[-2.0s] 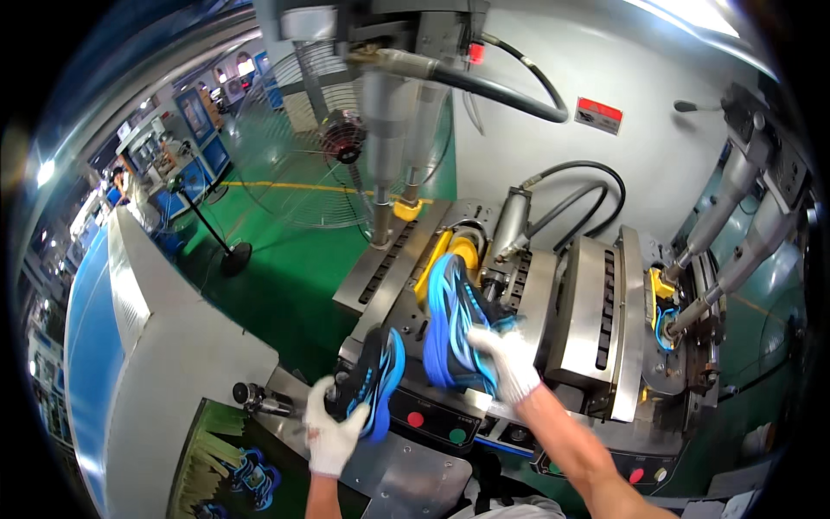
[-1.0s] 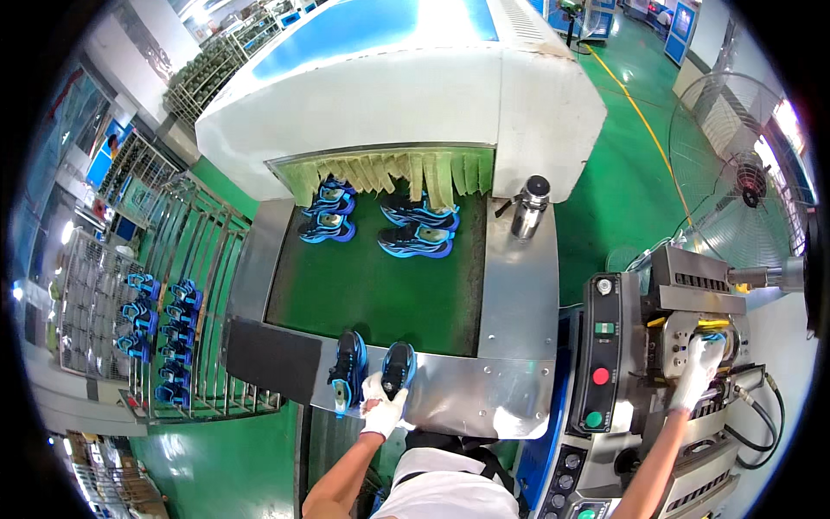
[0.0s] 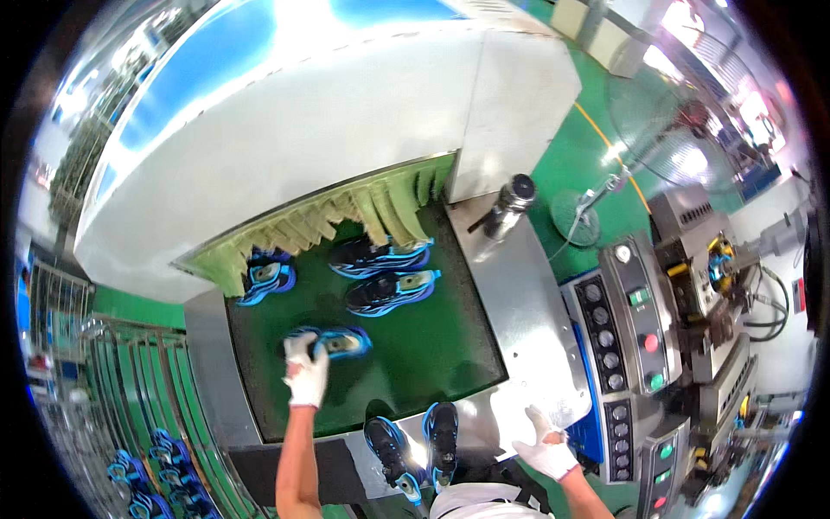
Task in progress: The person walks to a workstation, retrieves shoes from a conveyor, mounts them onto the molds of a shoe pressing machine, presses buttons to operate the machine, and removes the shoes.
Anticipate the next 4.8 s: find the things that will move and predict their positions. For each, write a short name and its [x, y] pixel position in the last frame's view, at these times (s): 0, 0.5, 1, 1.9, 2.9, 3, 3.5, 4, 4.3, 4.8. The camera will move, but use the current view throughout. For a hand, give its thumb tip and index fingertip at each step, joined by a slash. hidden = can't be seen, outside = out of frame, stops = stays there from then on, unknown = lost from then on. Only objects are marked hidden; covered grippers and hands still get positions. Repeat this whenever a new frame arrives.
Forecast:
black and blue sneaker: [441, 444] [441, 444] [441, 444] [441, 444] [441, 444] [441, 444] [441, 444] [441, 444] [441, 444] [451, 401]
black and blue sneaker: [740, 410] [740, 410] [740, 410] [740, 410] [731, 422] [727, 420] [627, 439] [473, 430] [486, 441] [504, 419]
black and blue sneaker: [328, 343] [640, 433] [683, 501] [693, 498] [687, 501] [707, 478] [718, 399] [726, 425] stops
left hand: [323, 349]/[315, 339] [659, 438]/[687, 410] [706, 444]/[715, 426] [732, 443]/[745, 421] [735, 412]/[733, 405] [726, 414]/[728, 401] [541, 438]/[533, 414] [469, 457]/[439, 446] [449, 476]/[426, 459] [452, 426]/[424, 405]
right hand: [513, 446]/[533, 413] [622, 456]/[622, 439] [674, 516]/outside [683, 508]/[675, 514] [676, 508]/[672, 508] [696, 483]/[690, 485] [719, 394]/[716, 399] [680, 432]/[701, 422] [600, 448]/[631, 424] [500, 430]/[517, 410]

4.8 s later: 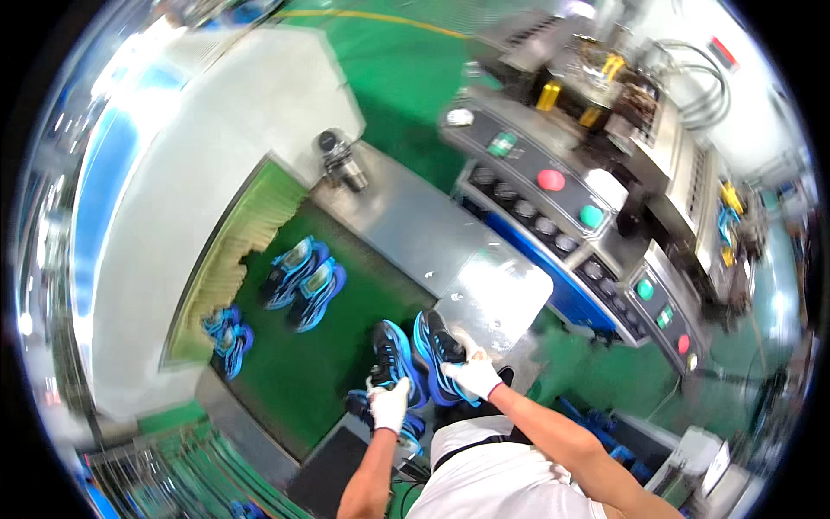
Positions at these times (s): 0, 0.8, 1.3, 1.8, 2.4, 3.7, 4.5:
black and blue sneaker: [394, 363] [704, 472] [705, 487] hidden hidden hidden hidden
black and blue sneaker: [603, 70] [603, 70] [603, 70] [603, 70] [603, 70] [589, 73] [445, 267]
black and blue sneaker: [442, 357] outside hidden hidden hidden hidden hidden
black and blue sneaker: [316, 295] hidden hidden [320, 304] [357, 336] [678, 247] [585, 102]
left hand: [411, 384]/[380, 378] [692, 478]/[705, 458] [678, 492]/[692, 478] [323, 310]/[309, 313] [362, 334]/[355, 325] [591, 92]/[571, 64] [452, 282]/[411, 275]
right hand: [447, 368]/[462, 340] outside outside [601, 396]/[611, 381] [480, 365]/[483, 328] [679, 284]/[672, 265] [579, 92]/[584, 90]

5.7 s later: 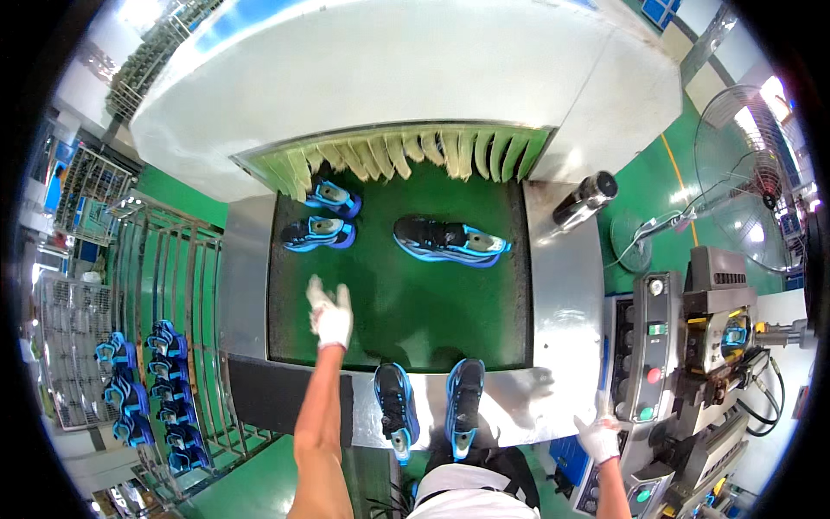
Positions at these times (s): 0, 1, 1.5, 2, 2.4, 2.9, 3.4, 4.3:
black and blue sneaker: [712, 490] [712, 490] [712, 490] [712, 490] [712, 490] [705, 476] [677, 474] [502, 396]
black and blue sneaker: [318, 234] [589, 378] outside outside outside outside [709, 491] [707, 485]
left hand: [343, 290]/[313, 279] [608, 427]/[612, 419] [701, 502]/[715, 494] [717, 496]/[728, 481] [709, 493]/[722, 472] [709, 469]/[710, 458] [673, 468]/[681, 448] [493, 433]/[469, 407]
right hand: [568, 422]/[598, 398] [575, 429]/[599, 411] outside outside outside outside [709, 500]/[706, 499] [616, 470]/[644, 457]

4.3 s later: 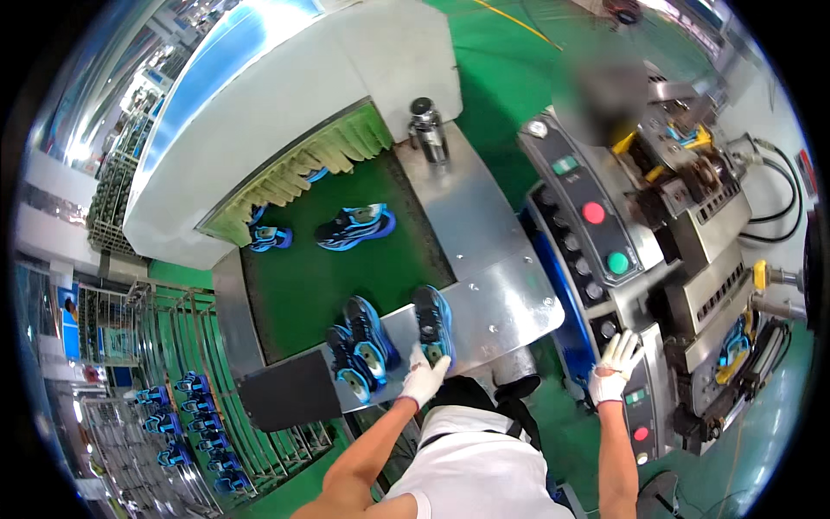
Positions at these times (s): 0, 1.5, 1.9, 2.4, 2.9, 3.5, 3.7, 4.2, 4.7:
black and blue sneaker: [368, 337] outside outside hidden hidden hidden hidden hidden hidden
black and blue sneaker: [433, 324] outside hidden hidden hidden hidden hidden hidden hidden
black and blue sneaker: [355, 227] hidden hidden [370, 224] [358, 241] [456, 281] [513, 306] [658, 332] [654, 321]
left hand: [439, 362]/[412, 346] outside outside [346, 242]/[335, 240] [347, 231]/[340, 223] [499, 297]/[507, 260] [548, 243]/[555, 181] [591, 215]/[589, 192] [554, 223]/[551, 208]
right hand: [607, 359]/[629, 331] outside outside [551, 430]/[570, 422] [508, 375]/[529, 363] [466, 319]/[482, 298] [532, 327]/[544, 317] [675, 381]/[680, 341] [667, 367]/[660, 364]

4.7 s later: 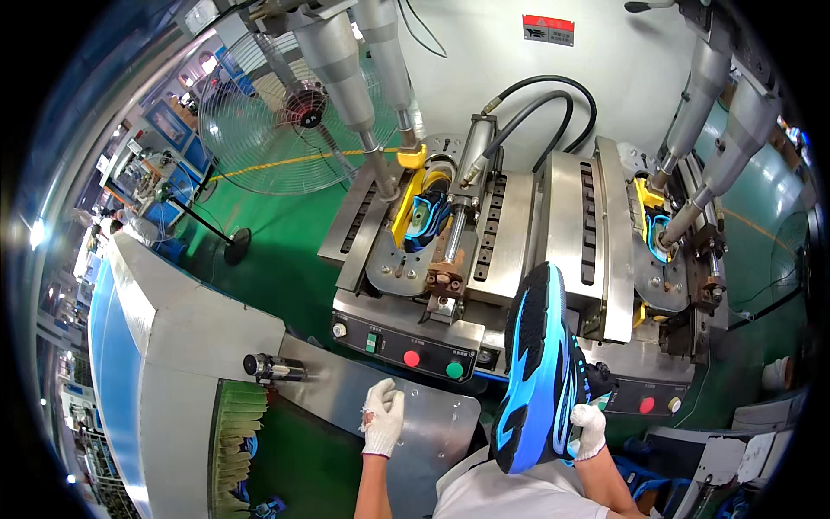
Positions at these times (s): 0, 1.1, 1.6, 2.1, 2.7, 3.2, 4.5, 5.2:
black and blue sneaker: [427, 217] [427, 217] [427, 217] [419, 207] [342, 441] [382, 517] stops
black and blue sneaker: [545, 370] [542, 380] [536, 356] [535, 365] [424, 221] [436, 224] [412, 204] [412, 204]
black and blue sneaker: [268, 509] [268, 509] hidden hidden hidden hidden outside [395, 457]
left hand: [399, 395]/[389, 382] [411, 354]/[411, 358] [405, 243]/[388, 225] [415, 206]/[387, 196] [349, 463]/[322, 457] [389, 504]/[370, 510] outside [425, 486]/[415, 473]
right hand: [576, 412]/[567, 417] [567, 414]/[565, 414] [557, 406]/[548, 373] [546, 423]/[545, 402] [416, 215]/[422, 209] [419, 219]/[430, 213] [490, 444]/[490, 408] [431, 478]/[432, 448]

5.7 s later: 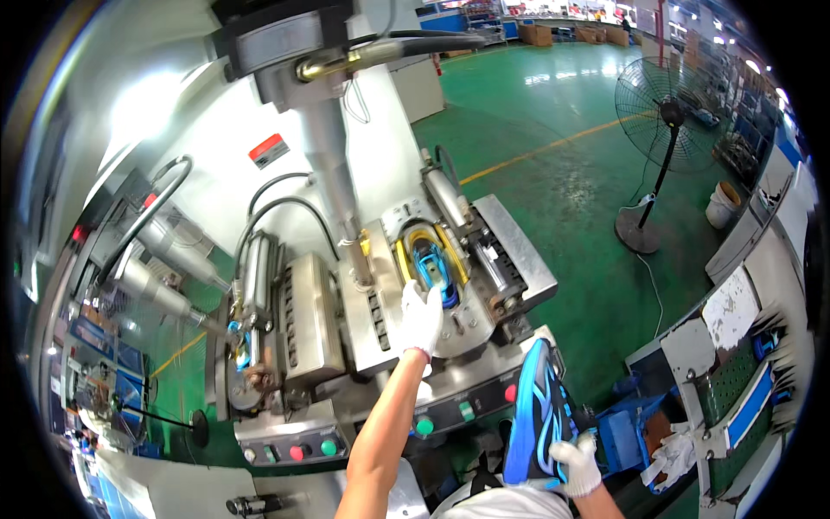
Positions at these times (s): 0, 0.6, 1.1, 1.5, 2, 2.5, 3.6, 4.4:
black and blue sneaker: outside outside outside outside outside outside [749, 341] hidden
black and blue sneaker: [433, 270] [407, 321] outside outside outside [421, 516] [777, 388] hidden
black and blue sneaker: [542, 418] [497, 327] [424, 284] [399, 377] [399, 377] [399, 377] hidden hidden
left hand: [428, 294]/[403, 285] [390, 351]/[380, 339] outside outside outside outside [734, 376]/[732, 347] outside
right hand: [548, 454]/[553, 431] [515, 353]/[525, 337] [422, 275]/[432, 271] [414, 413]/[404, 373] outside outside/[465, 512] [772, 393]/[784, 388] [538, 489]/[540, 473]

